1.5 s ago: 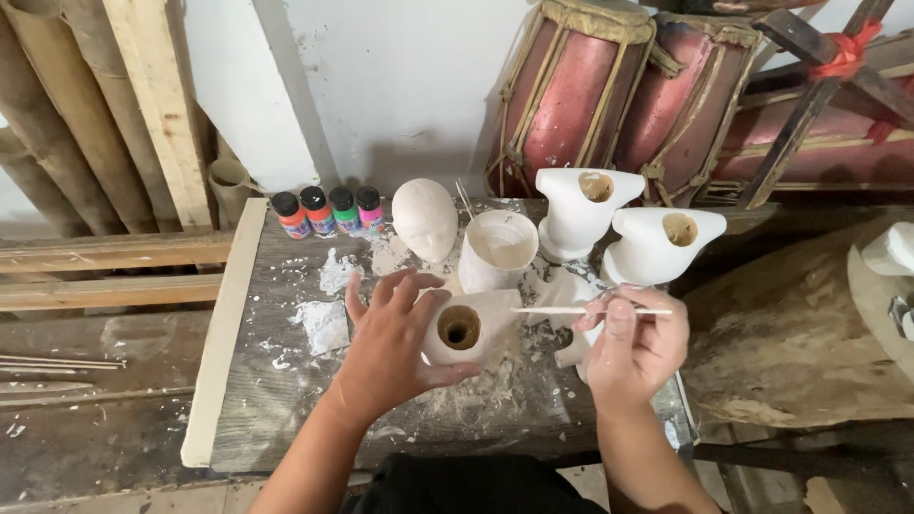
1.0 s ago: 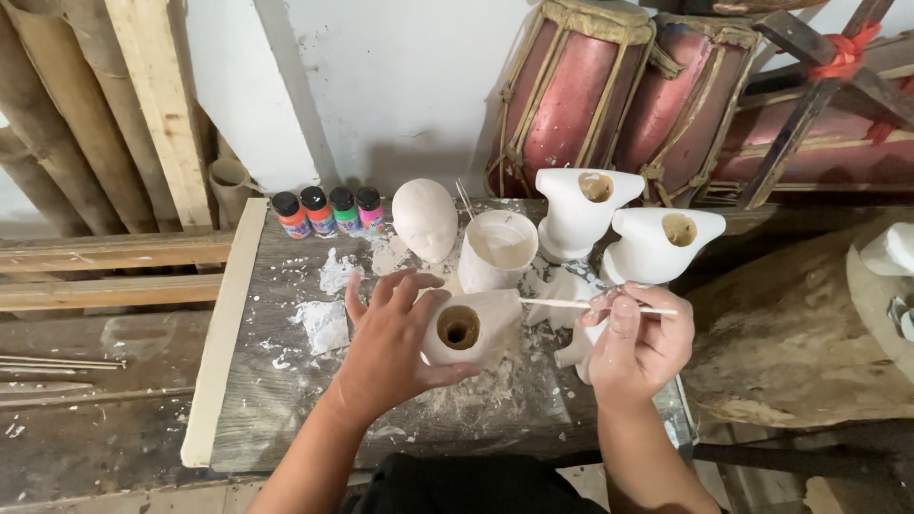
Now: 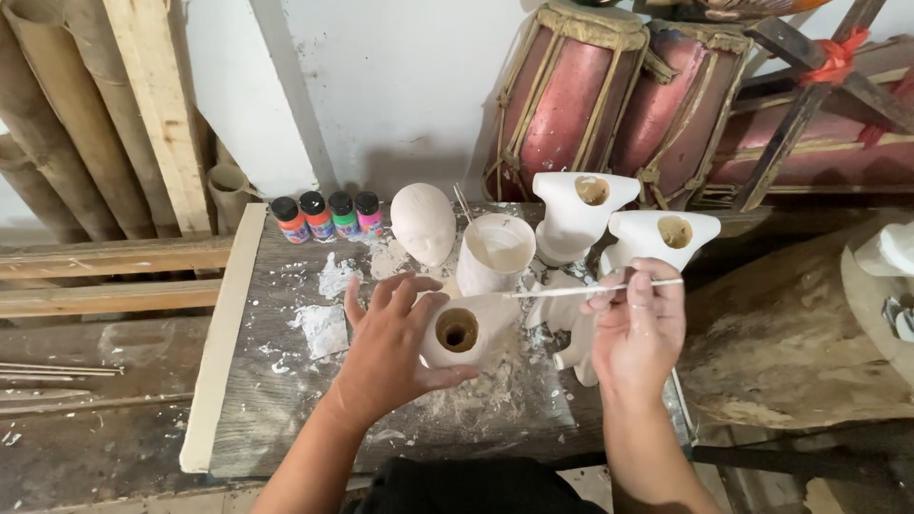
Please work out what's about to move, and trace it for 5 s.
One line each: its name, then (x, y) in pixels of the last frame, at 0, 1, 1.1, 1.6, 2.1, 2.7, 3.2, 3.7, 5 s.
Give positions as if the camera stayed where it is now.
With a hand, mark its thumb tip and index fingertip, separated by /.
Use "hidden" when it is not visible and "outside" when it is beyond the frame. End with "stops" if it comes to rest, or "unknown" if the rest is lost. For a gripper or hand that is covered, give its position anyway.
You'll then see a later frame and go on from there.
thin white paintbrush: (594, 288) (550, 294) (548, 293) (533, 299) (530, 300) (529, 301) (525, 307) (525, 310) (569, 324)
right hand: (642, 277)/(638, 261) (585, 277)/(585, 279) (585, 275)/(584, 280) (562, 280)/(566, 283) (556, 278)/(560, 289) (566, 280)/(561, 298) (559, 283)/(559, 305) (559, 280)/(553, 308) (566, 336)/(572, 326)

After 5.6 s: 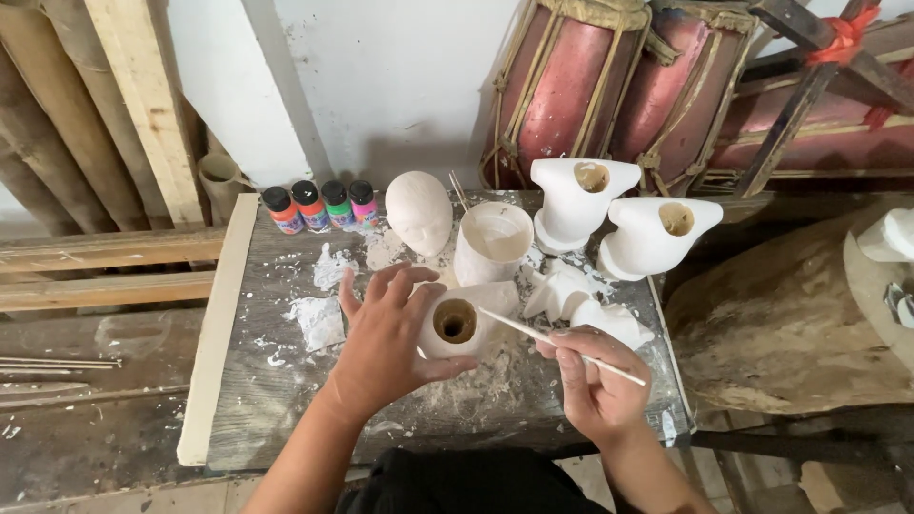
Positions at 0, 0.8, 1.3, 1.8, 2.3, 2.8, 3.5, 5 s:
thin white paintbrush: (561, 346) (590, 329) (590, 331) (563, 328) (589, 311) (560, 321) (577, 306) (546, 300)
right hand: (561, 351)/(551, 339) (591, 334)/(577, 330) (593, 336)/(575, 332) (560, 333)/(547, 329) (593, 304)/(573, 318) (558, 328)/(543, 322) (580, 307)/(560, 314) (538, 298)/(527, 301)

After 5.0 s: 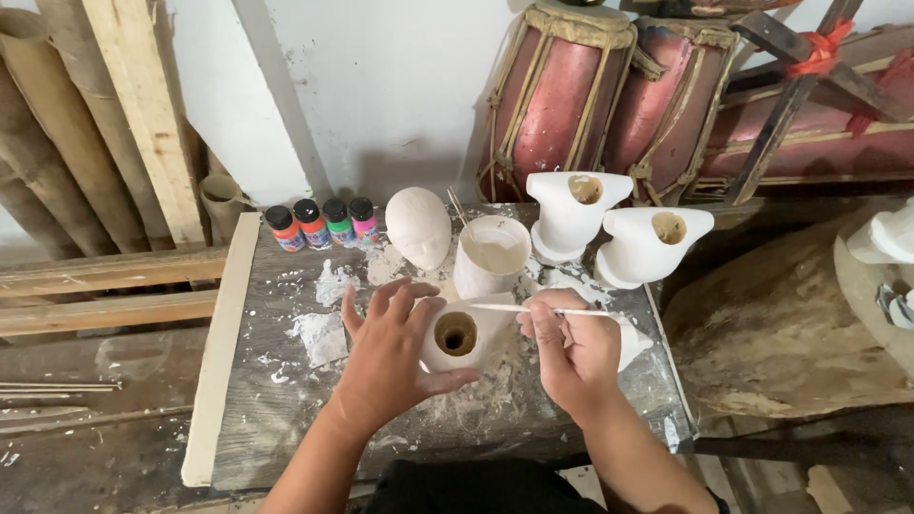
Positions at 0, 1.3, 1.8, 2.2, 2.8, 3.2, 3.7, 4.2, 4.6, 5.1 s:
thin white paintbrush: (546, 310) (548, 269) (558, 279) (560, 284) (558, 286) (569, 286) (582, 278) (573, 289) (580, 289) (582, 290)
right hand: (538, 308)/(527, 311) (568, 253)/(549, 265) (580, 265)/(554, 276) (583, 267)/(554, 286) (574, 276)/(556, 289) (590, 275)/(570, 285) (613, 262)/(593, 275) (601, 277)/(579, 288) stops

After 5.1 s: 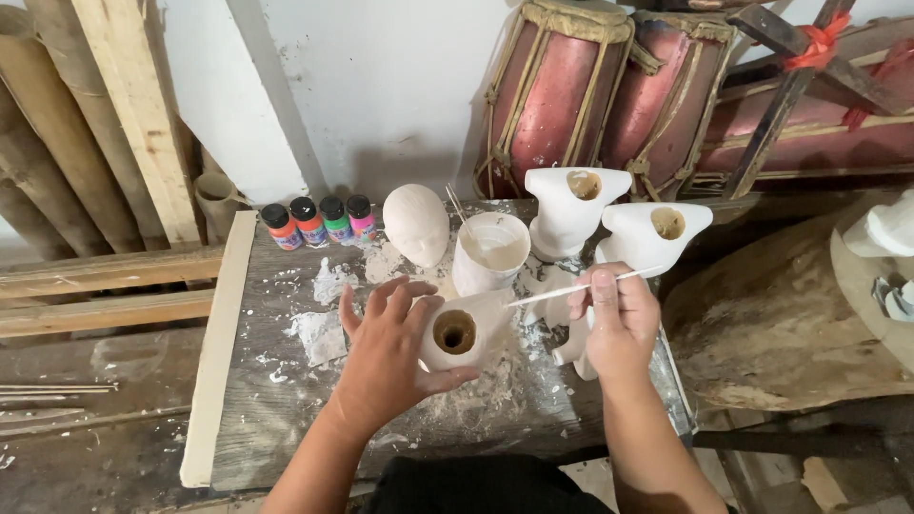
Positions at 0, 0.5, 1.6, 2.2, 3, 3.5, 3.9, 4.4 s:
thin white paintbrush: (581, 287) (603, 279) (561, 305) (579, 292) (566, 290) (579, 281) (569, 282) (585, 277)
right hand: (600, 276)/(581, 287) (621, 267)/(601, 281) (580, 296)/(561, 310) (599, 285)/(577, 294) (585, 283)/(565, 292) (599, 272)/(579, 279) (590, 274)/(569, 285) (609, 269)/(588, 274)

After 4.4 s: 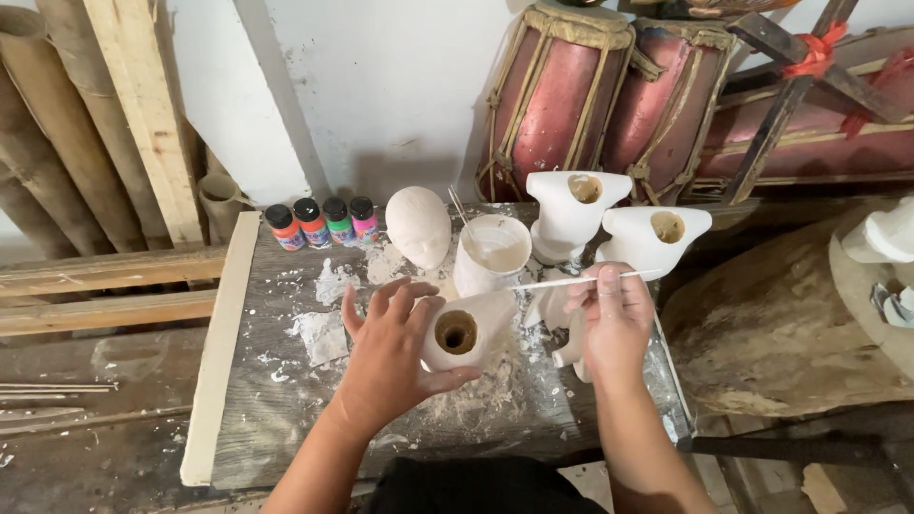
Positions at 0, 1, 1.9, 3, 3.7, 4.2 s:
thin white paintbrush: (586, 280) (585, 283) (581, 302) (561, 307) (591, 287) (593, 289)
right hand: (609, 272)/(589, 277) (611, 273)/(591, 280) (607, 295)/(587, 301) (587, 292)/(570, 303) (623, 275)/(604, 281) (624, 280)/(602, 286)

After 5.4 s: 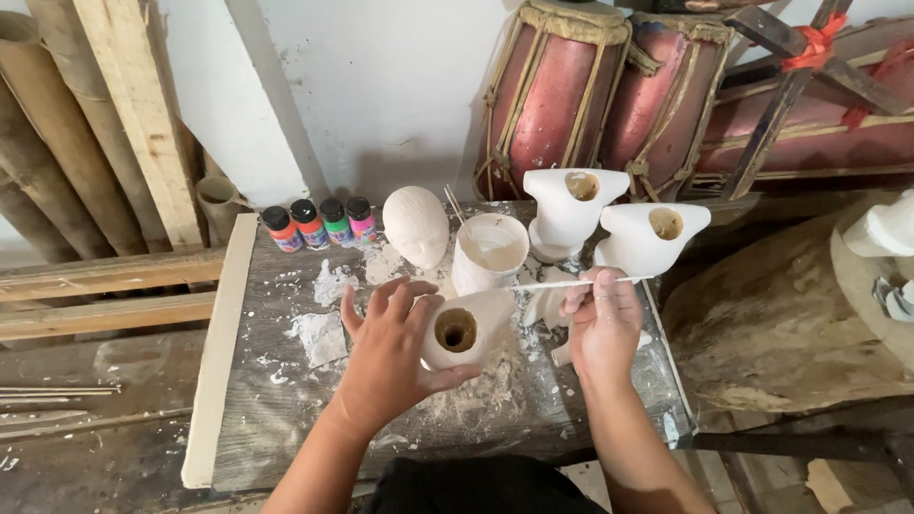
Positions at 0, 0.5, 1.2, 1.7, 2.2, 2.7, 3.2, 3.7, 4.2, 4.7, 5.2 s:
thin white paintbrush: (583, 283) (585, 280) (567, 339) (572, 345) (567, 340) (586, 327) (569, 346) (585, 337) (591, 334) (568, 352) (580, 338)
left hand: (471, 375)/(439, 304) (471, 376)/(440, 303) (484, 377)/(447, 334) (492, 374)/(444, 269) (495, 372)/(434, 309) stops
right hand: (610, 275)/(590, 281) (614, 274)/(596, 276) (572, 359)/(564, 335) (577, 358)/(559, 343) (568, 347)/(556, 332) (597, 331)/(577, 318) (581, 351)/(557, 339) (591, 343)/(572, 329) (599, 340)/(576, 327) (576, 357)/(554, 348) (586, 340)/(571, 330)

